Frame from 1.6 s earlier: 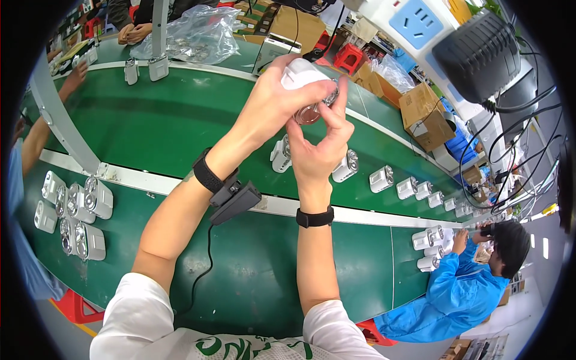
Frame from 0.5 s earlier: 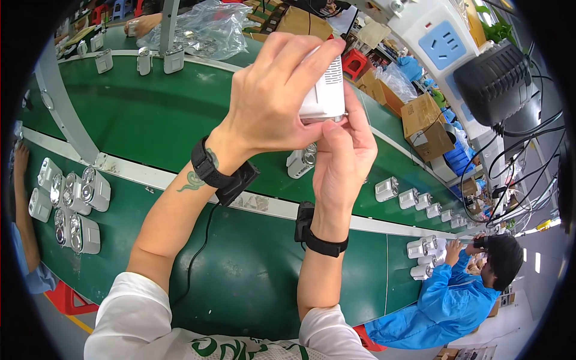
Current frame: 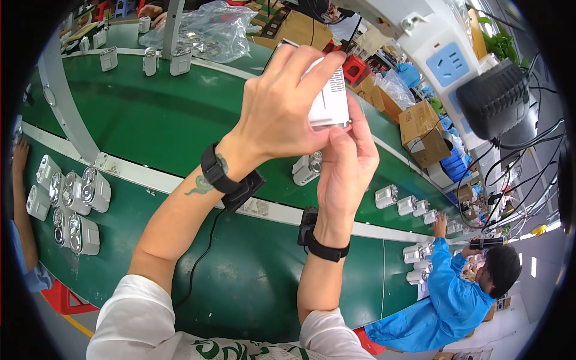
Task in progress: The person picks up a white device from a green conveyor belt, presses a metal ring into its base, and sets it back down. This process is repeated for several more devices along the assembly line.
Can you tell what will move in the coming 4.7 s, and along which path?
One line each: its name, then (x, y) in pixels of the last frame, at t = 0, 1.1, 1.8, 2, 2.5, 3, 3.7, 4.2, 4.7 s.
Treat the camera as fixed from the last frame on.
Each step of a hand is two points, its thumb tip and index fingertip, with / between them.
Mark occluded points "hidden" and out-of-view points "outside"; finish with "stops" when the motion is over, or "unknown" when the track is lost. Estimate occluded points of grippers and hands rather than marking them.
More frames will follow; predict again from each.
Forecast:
white device with metal ring: (326, 94) (309, 114) (279, 150) (280, 156) (302, 165) stops
white device with metal ring: (181, 62) (181, 62) (181, 62) (200, 55) (290, 85) (336, 118) (311, 95) (314, 88) (329, 90)
left hand: (330, 121)/(345, 60) (328, 115)/(299, 95) (227, 65)/(211, 51) (200, 57)/(193, 43) (254, 80)/(254, 63) (319, 141)/(340, 97) (332, 91)/(312, 71) (334, 113)/(323, 47) (334, 123)/(343, 50)
right hand: (333, 124)/(346, 95) (285, 134)/(329, 96) (276, 161)/(289, 133) (273, 164)/(289, 132) (286, 129)/(323, 107) (316, 119)/(349, 101) (307, 124)/(333, 105) (326, 120)/(340, 89) (337, 121)/(355, 92)

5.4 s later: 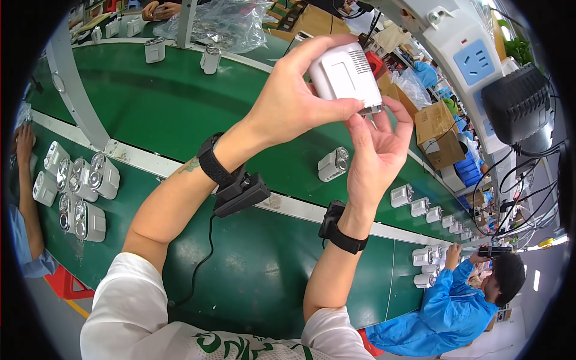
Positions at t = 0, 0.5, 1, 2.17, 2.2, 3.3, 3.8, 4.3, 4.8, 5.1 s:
white device with metal ring: (346, 79) (339, 72) (350, 80) (286, 148) (285, 150) (327, 161) stops
white device with metal ring: (211, 59) (211, 59) (211, 59) (211, 59) (211, 59) (330, 112) (355, 103) (351, 90) (358, 90) (366, 88)
left hand: (354, 107)/(352, 41) (358, 114)/(355, 30) (355, 106)/(387, 21) (251, 65)/(231, 40) (242, 61)/(224, 39) (323, 86)/(316, 101) (349, 84)/(320, 82) (346, 105)/(333, 46) (348, 113)/(354, 45) (356, 100)/(383, 39)
right hand: (355, 117)/(383, 95) (348, 133)/(376, 84) (360, 125)/(380, 84) (285, 157)/(296, 123) (280, 158)/(291, 125) (299, 118)/(337, 91) (318, 107)/(343, 100) (342, 113)/(351, 90) (350, 120)/(357, 81) (353, 120)/(369, 83)

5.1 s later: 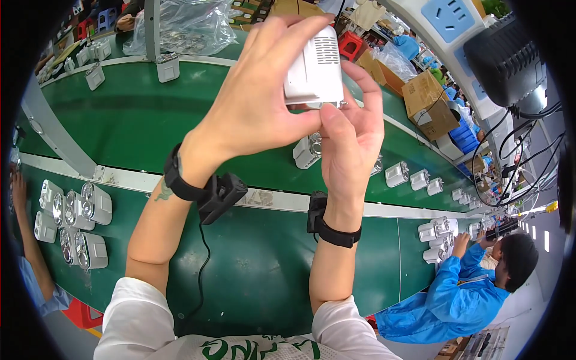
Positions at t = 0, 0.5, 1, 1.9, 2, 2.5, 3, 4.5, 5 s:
white device with metal ring: (313, 68) (312, 59) (316, 57) (277, 37) (274, 35) (272, 40) (256, 47) (301, 116) (316, 156)
white device with metal ring: (168, 68) (168, 68) (168, 68) (168, 68) (168, 68) (168, 68) (168, 68) (168, 68) (228, 72)
left hand: (330, 83)/(343, 13) (334, 87)/(314, 14) (328, 104)/(323, 14) (333, 104)/outside (339, 105)/outside (328, 110)/(342, 9) (328, 107)/(334, 17) (278, 61)/(244, 46) (227, 78)/(219, 63)
right hand: (327, 106)/(342, 63) (343, 105)/(369, 79) (381, 113)/(381, 99) (335, 128)/(361, 59) (335, 131)/(364, 61) (336, 131)/(357, 61) (335, 120)/(358, 67) (302, 119)/(328, 87) (301, 145)/(322, 115)

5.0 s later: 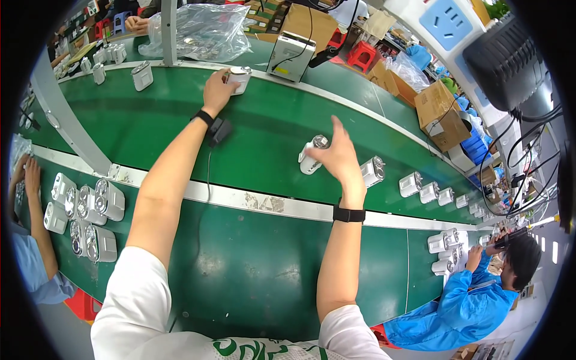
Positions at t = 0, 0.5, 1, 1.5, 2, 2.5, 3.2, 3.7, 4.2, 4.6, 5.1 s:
white device with metal ring: (238, 80) (340, 99) (340, 86) (242, 60) (285, 72) (294, 80) (303, 64) (292, 68) (306, 149) (303, 115) (316, 101)
white device with metal ring: (142, 76) (142, 76) (142, 76) (142, 76) (142, 76) (142, 76) (142, 76) (142, 76) (142, 76) (178, 76) (202, 71)
left hand: (238, 85)/(230, 70) (306, 109)/(311, 81) (334, 72)/(326, 71) (341, 75)/(316, 44) (348, 107)/(335, 18) (341, 110)/(342, 30) (342, 113)/(337, 26) (341, 96)/(322, 37) (198, 65)/(175, 52) (188, 74)/(174, 67) (205, 57)/(193, 53)
right hand: (309, 153)/(330, 123) (309, 104)/(351, 84) (311, 112)/(334, 89) (309, 117)/(353, 80) (345, 114)/(359, 69) (344, 114)/(368, 69) (374, 107)/(379, 89) (353, 99)/(365, 77) (308, 156)/(322, 129) (300, 137)/(331, 103) (304, 131)/(356, 89)

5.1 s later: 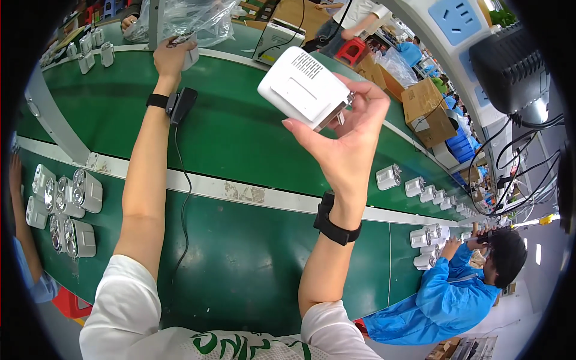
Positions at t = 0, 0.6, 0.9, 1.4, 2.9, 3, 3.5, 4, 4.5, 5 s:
white device with metal ring: (304, 88) (291, 143) (294, 145) (319, 151) stops
white device with metal ring: (184, 52) (211, 14) (243, 17) (337, 77) (321, 50) (319, 49) (331, 54) (339, 70) stops
left hand: (193, 42)/(180, 37) (249, 27)/(241, 16) (272, 37)/(265, 20) (315, 92)/(331, 52) (341, 81)/(333, 12) (341, 82)/(335, 13) (350, 97)/(361, 30) (358, 86)/(352, 32) (367, 114)/(358, 32) (365, 111)/(393, 3)
right hand: (289, 120)/(347, 80) (287, 148)/(303, 119) (290, 156)/(304, 121) (320, 86)/(356, 70) (329, 108)/(367, 73) (326, 113)/(364, 73) (361, 118)/(383, 78) (295, 126)/(381, 72) (310, 117)/(391, 80) (346, 154)/(386, 69)

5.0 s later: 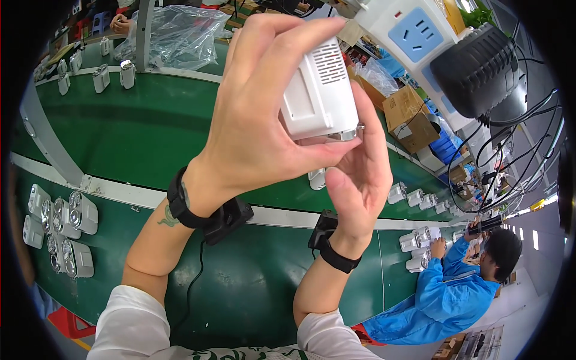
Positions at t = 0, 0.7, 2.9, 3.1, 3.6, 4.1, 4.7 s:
white device with metal ring: (319, 92) (319, 95) (294, 173) stops
white device with metal ring: (127, 75) (127, 75) (160, 77) (200, 85) (267, 103) (280, 79) (280, 77)
left hand: (341, 130)/(360, 30) (332, 127)/(348, 32) (163, 68)/(153, 67) (195, 67)/(204, 69) (278, 80)/(267, 85) (314, 97)/(262, 55) (303, 100)/(272, 28)
right hand: (325, 171)/(358, 88) (333, 153)/(358, 84) (290, 158)/(309, 115) (279, 146)/(298, 101) (277, 128)/(296, 101) (290, 117)/(308, 96) (313, 114)/(316, 85)

